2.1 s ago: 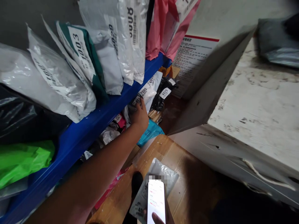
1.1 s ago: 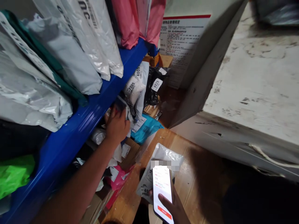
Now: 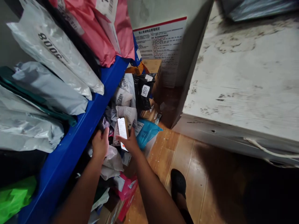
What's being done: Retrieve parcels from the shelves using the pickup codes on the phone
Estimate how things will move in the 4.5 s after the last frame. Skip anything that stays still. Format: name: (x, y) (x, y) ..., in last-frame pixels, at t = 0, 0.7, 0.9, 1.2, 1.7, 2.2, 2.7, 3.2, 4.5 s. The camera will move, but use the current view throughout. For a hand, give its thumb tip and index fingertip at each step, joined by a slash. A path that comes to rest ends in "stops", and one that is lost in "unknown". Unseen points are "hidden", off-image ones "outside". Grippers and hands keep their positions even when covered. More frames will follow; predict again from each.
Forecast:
black plastic parcel labelled 3008: hidden (135, 158) outside hidden hidden hidden hidden hidden hidden
left hand: (107, 127)/(109, 129) (130, 213)/(136, 223) unknown

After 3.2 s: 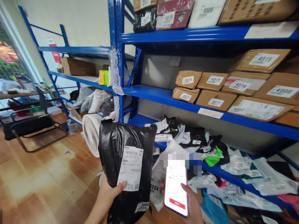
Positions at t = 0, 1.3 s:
smartphone: (176, 187) (168, 171)
light grey mailer labelled 4004: (162, 174) (155, 162)
black plastic parcel labelled 3008: (127, 168) (118, 162)
left hand: (126, 179)/(118, 164) (117, 173)/(108, 160)
right hand: (179, 183)/(169, 181) (169, 165)/(163, 164)

